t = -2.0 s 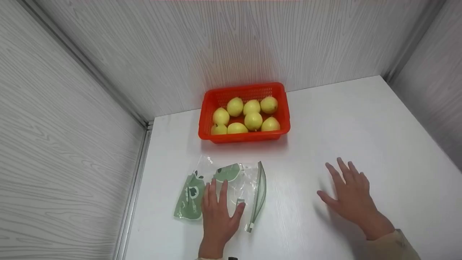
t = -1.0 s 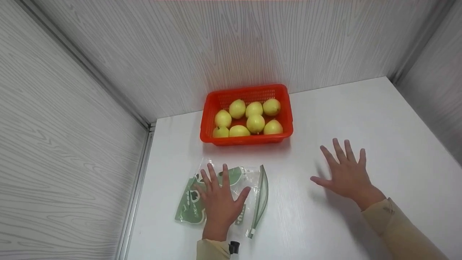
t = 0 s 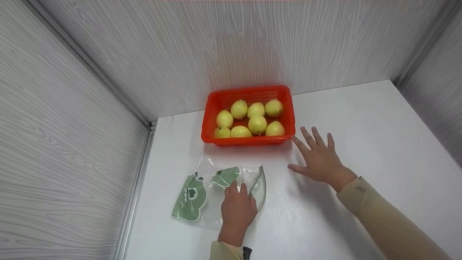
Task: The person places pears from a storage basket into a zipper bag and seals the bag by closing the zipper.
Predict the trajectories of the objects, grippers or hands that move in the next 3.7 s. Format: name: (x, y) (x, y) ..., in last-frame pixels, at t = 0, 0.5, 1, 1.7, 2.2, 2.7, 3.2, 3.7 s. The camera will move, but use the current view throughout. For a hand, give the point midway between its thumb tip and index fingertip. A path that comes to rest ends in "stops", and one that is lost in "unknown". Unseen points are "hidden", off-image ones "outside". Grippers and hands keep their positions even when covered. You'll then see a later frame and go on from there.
clear zipper bag with green print: (218, 195) (215, 192) (221, 184) (226, 177) (228, 181) (226, 182) (225, 180) (222, 179)
left hand: (244, 187) (239, 179) (242, 171) (240, 163) (225, 161) (242, 169) (240, 166) (235, 166)
right hand: (287, 149) (268, 162) (262, 167) (267, 165) (272, 167) (267, 175) (271, 151) (267, 122)

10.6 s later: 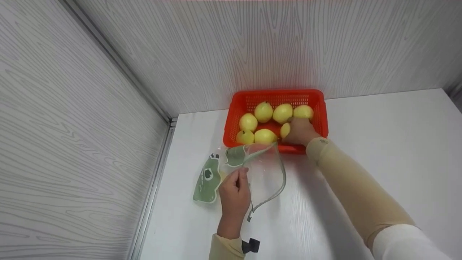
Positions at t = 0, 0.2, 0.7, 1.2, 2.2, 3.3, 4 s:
yellow pear: (289, 131) (290, 127) (295, 127) (291, 147) (264, 169) (220, 162) (220, 162)
left hand: (245, 166) (248, 169) (251, 168) (250, 166) (255, 164) (245, 162) (241, 168)
right hand: (280, 130) (282, 124) (288, 122) (282, 143) (253, 162) (262, 148) (261, 125)

